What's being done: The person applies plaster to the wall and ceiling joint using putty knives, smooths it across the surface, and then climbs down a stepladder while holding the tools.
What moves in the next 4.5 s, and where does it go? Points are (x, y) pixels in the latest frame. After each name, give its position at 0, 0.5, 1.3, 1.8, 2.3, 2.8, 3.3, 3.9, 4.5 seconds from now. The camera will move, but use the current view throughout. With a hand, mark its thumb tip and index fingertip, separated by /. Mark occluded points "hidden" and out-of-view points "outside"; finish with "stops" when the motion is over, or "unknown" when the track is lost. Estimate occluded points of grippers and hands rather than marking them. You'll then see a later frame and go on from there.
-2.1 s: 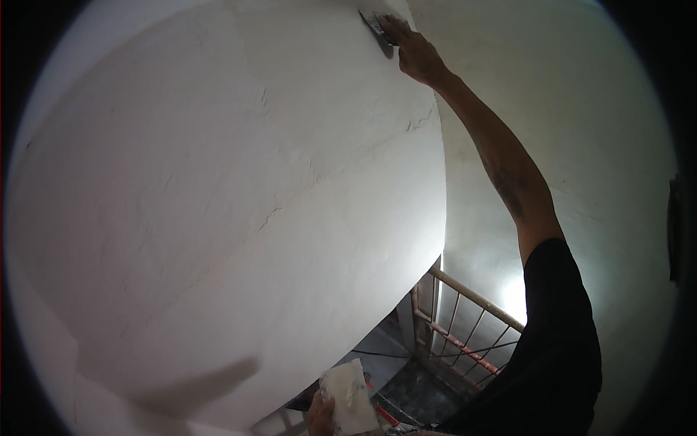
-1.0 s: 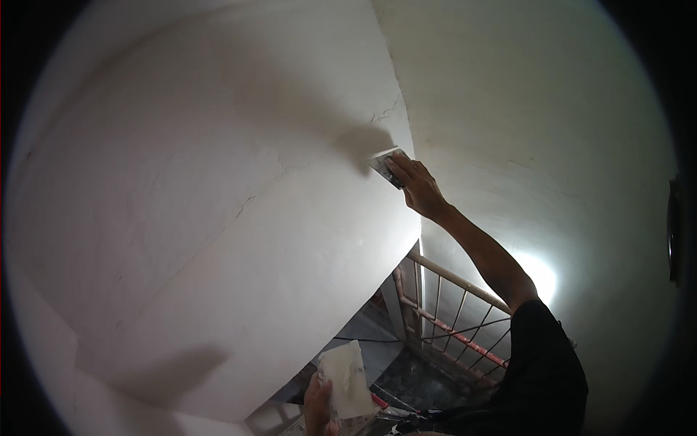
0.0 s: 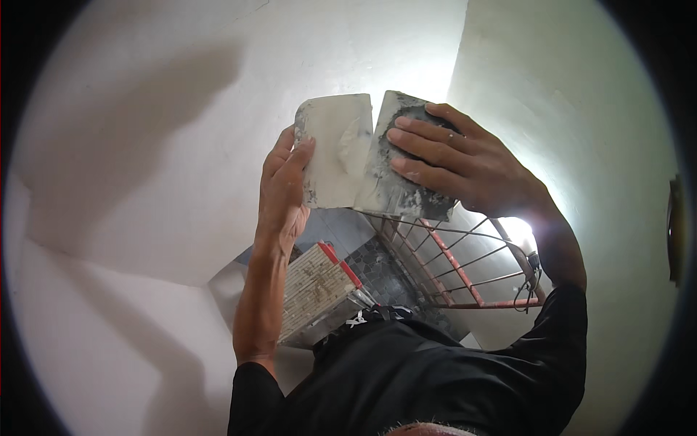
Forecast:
dark-handled metal putty knife: (407, 156) (399, 168) (429, 161) outside outside outside outside outside outside
wide plaster-covered putty knife: (333, 150) (349, 165) (391, 173) (391, 176) (355, 234) (340, 245) (334, 243) (343, 244) (325, 257)
left hand: (309, 137)/(322, 124) (331, 152)/(341, 136) (371, 162)/(383, 162) (372, 163)/(384, 160) (339, 226)/(348, 216) (323, 240)/(330, 228) (321, 238)/(330, 226) (324, 239)/(334, 225) (307, 253)/(315, 236)
right hand: (433, 178)/(401, 161) (410, 193)/(382, 180) (468, 154)/(430, 163) (478, 3)/outside outside outside (421, 12)/outside (456, 8)/outside outside

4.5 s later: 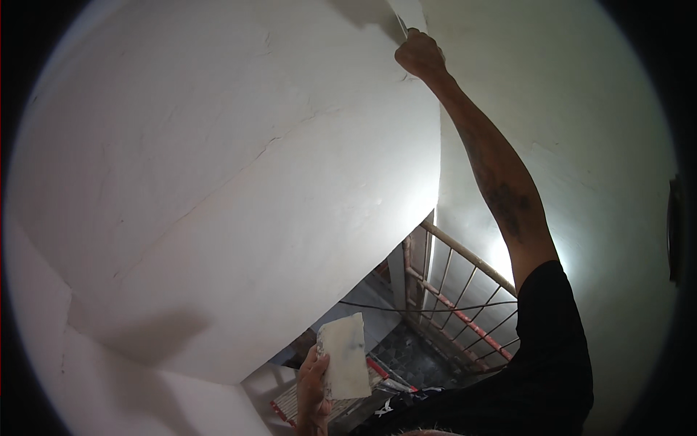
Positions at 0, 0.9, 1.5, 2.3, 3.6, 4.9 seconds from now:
dark-handled metal putty knife: (401, 24) (366, 131) (377, 31) (353, 14) (319, 27) (346, 26)
right hand: (408, 45)/(410, 39) (389, 144)/(371, 120) (384, 56)/(383, 41) (381, 22)/(356, 4) (349, 34)/(324, 13) (371, 33)/(346, 14)

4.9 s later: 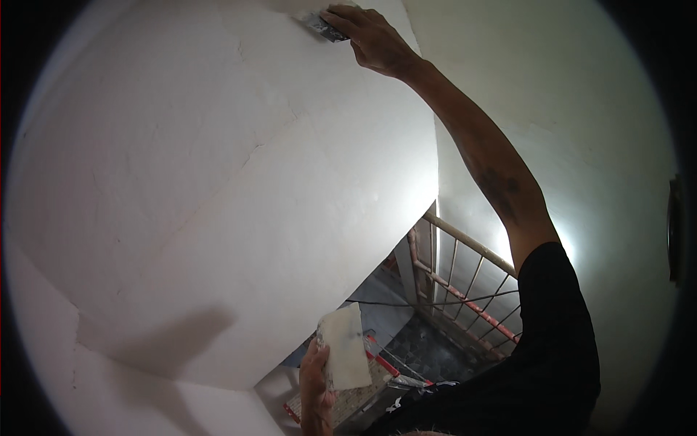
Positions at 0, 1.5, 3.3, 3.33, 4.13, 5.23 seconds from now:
dark-handled metal putty knife: (327, 24) (368, 291) (396, 301) (396, 301) (327, 21) (304, 76)
wide plaster-covered putty knife: (344, 348) (350, 236) (376, 273) (376, 272) (353, 336) (355, 338)
left hand: (327, 346)/(333, 333) (331, 275)/(348, 257) (367, 308)/(361, 286) (368, 308)/(362, 286) (334, 336)/(334, 328) (331, 338)/(330, 330)
right hand: (353, 29)/(325, 12) (389, 309)/(360, 301) (400, 300)/(392, 298) (400, 299)/(391, 296) (344, 34)/(345, 35) (336, 99)/(312, 70)

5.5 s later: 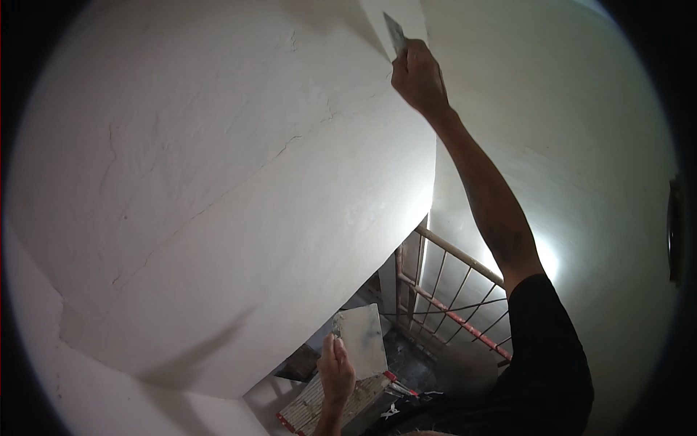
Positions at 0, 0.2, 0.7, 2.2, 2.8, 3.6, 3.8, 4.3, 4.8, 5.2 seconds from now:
dark-handled metal putty knife: (395, 34) (385, 23) (355, 89) (385, 49) (340, 52) (374, 45) (349, 67) (402, 29) (370, 59) (388, 34)
right hand: (397, 55)/(397, 46) (389, 39)/(392, 34) (383, 105)/(367, 83) (396, 72)/(391, 59) (363, 78)/(355, 59) (388, 63)/(383, 52) (379, 84)/(372, 65) (411, 43)/(407, 35) (395, 77)/(390, 61) (392, 50)/(394, 48)

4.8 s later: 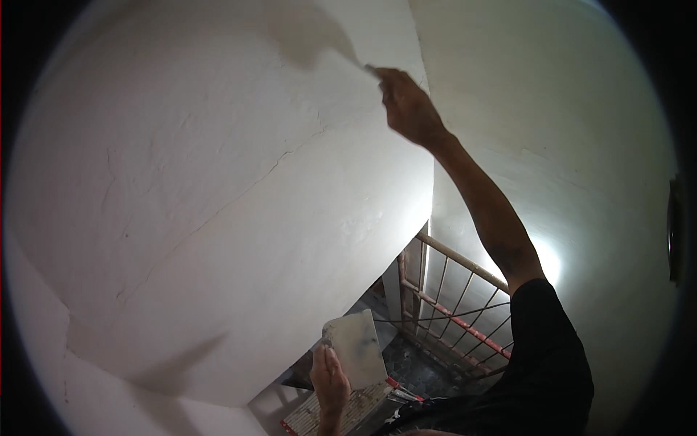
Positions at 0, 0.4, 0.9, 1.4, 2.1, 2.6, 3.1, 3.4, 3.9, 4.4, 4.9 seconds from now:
dark-handled metal putty knife: (362, 65) (381, 38) (312, 72) (333, 33) (377, 80) (397, 82) (381, 26) (357, 21) (336, 58) (335, 70) (378, 39)
right hand: (388, 83)/(382, 67) (386, 55)/(388, 52) (349, 85)/(339, 63) (351, 60)/(347, 45) (388, 102)/(386, 87) (406, 96)/(402, 95) (399, 42)/(394, 41) (370, 37)/(369, 29) (364, 86)/(357, 59) (356, 102)/(349, 82) (381, 57)/(383, 50)

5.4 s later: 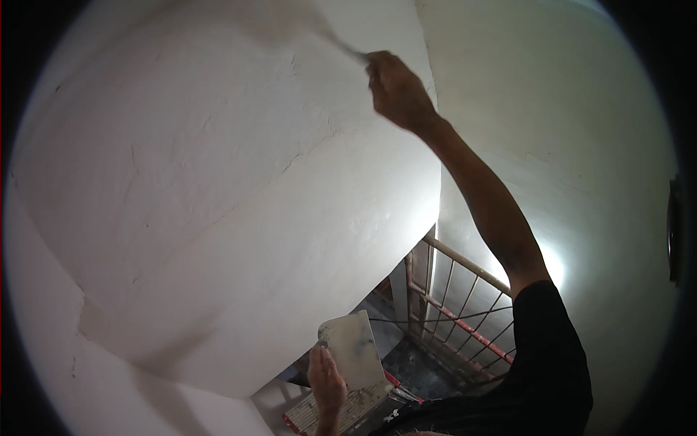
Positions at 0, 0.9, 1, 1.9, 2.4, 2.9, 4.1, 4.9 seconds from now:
dark-handled metal putty knife: (348, 49) (364, 33) (371, 20) (401, 34) (353, 109) (370, 29) (328, 82) (321, 95)
right hand: (372, 75)/(367, 58) (380, 54)/(374, 42) (384, 37)/(379, 27) (402, 51)/(404, 51) (382, 126)/(358, 99) (378, 51)/(377, 39) (363, 90)/(342, 66) (354, 101)/(331, 84)

